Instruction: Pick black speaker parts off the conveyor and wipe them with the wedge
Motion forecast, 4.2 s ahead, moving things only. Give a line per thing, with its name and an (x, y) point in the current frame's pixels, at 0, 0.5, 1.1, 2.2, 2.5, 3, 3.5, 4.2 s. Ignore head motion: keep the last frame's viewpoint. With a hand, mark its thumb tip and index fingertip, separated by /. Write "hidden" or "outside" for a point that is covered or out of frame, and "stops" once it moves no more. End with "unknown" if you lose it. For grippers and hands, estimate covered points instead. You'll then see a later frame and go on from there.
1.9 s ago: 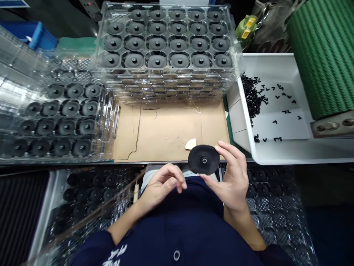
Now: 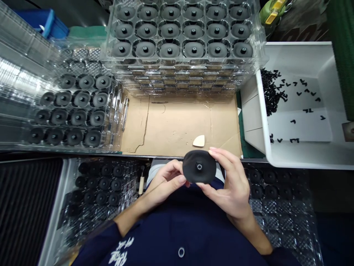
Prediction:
black oval speaker part: (199, 167) (198, 164) (198, 160) (192, 160) (192, 160) (195, 158) (191, 156) (186, 162)
left hand: (184, 177)/(185, 177) (184, 175)/(184, 177) (184, 171)/(184, 172) (180, 170)/(180, 172) (181, 171)/(181, 172) (183, 167)/(184, 168) (187, 170)/(182, 167) (185, 176)/(181, 170)
right hand: (199, 177)/(210, 151) (197, 176)/(206, 149) (199, 170)/(207, 146) (192, 172)/(200, 146) (192, 171)/(199, 146) (195, 168)/(202, 144) (191, 167)/(197, 143) (189, 171)/(190, 149)

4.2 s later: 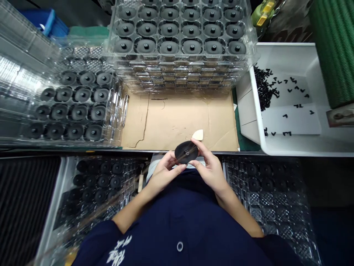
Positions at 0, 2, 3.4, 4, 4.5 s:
black oval speaker part: (186, 152) (178, 136) (180, 133) stops
left hand: (186, 165)/(182, 161) (175, 142)/(174, 143) (179, 138)/(176, 142) stops
right hand: (189, 160)/(190, 139) (179, 140)/(185, 127) (183, 140)/(184, 128) stops

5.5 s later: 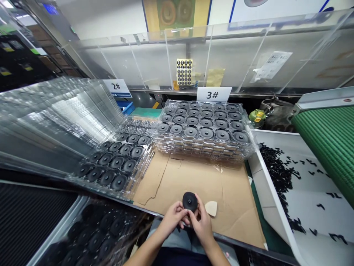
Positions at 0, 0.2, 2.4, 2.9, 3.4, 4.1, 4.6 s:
black oval speaker part: (190, 202) (200, 201) (249, 200) stops
black oval speaker part: hidden hidden hidden outside (190, 230) (176, 235) (183, 222)
right hand: (190, 209)/(194, 194) (200, 209)/(207, 195) unknown

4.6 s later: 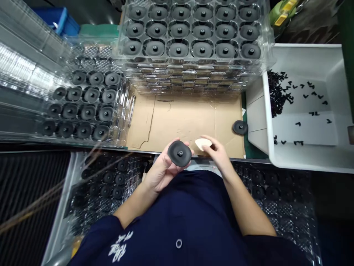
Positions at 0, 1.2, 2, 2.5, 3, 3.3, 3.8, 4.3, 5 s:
black oval speaker part: (180, 154) hidden (178, 158) (176, 154) (179, 151) (181, 157) (180, 172) (184, 167) (173, 158)
cream wedge sponge: (203, 143) (166, 173) (210, 135) (199, 135) (189, 148) (177, 164) (204, 141) (213, 149) (204, 162)
right hand: (202, 145)/(199, 138) (185, 176)/(169, 172) (206, 132)/(204, 128) (195, 136)/(194, 131) (179, 164)/(170, 158) (187, 172)/(176, 167) (204, 145)/(197, 137) (208, 157)/(204, 145) (206, 158)/(200, 153)

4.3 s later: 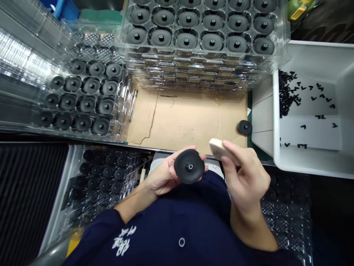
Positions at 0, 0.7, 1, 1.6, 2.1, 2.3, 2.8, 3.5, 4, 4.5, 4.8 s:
black oval speaker part: (189, 166) (178, 157) (178, 161) (184, 160) (180, 166) (182, 168) (179, 176) (178, 179) (172, 181) (177, 182) (179, 179)
cream wedge sponge: (219, 149) (209, 162) (204, 165) (218, 146) (173, 173) (187, 161) (201, 140) (173, 161) (199, 164) (195, 161) (196, 161)
left hand: (186, 173)/(195, 149) (173, 163)/(180, 141) (165, 162)/(182, 143) (177, 164)/(187, 144) (179, 177)/(185, 147) (186, 179)/(189, 153) (179, 187)/(187, 156) (170, 186)/(183, 156) (161, 192)/(175, 157) (170, 185)/(186, 160) (165, 180)/(189, 159)
right hand: (214, 158)/(211, 144) (210, 158)/(204, 153) (202, 160)/(197, 154) (211, 151)/(210, 137) (188, 178)/(177, 168) (194, 173)/(181, 168) (203, 146)/(196, 140) (196, 170)/(183, 161) (194, 164)/(189, 158) (191, 164)/(185, 158) (190, 164)/(185, 158)

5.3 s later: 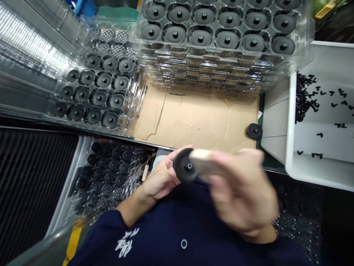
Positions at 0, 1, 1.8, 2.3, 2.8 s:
black oval speaker part: (187, 166) (188, 162) (189, 179) (191, 164) hidden
cream wedge sponge: (202, 160) (199, 141) stops
left hand: (184, 168)/(190, 147) (189, 180)/(157, 128) (191, 200)/(186, 137) (191, 169)/(186, 138) (223, 179)/(225, 170)
right hand: (206, 175)/(197, 150) (205, 170)/(202, 158) (197, 187)/(197, 176) (207, 179)/(205, 164) (277, 209)/(274, 208)

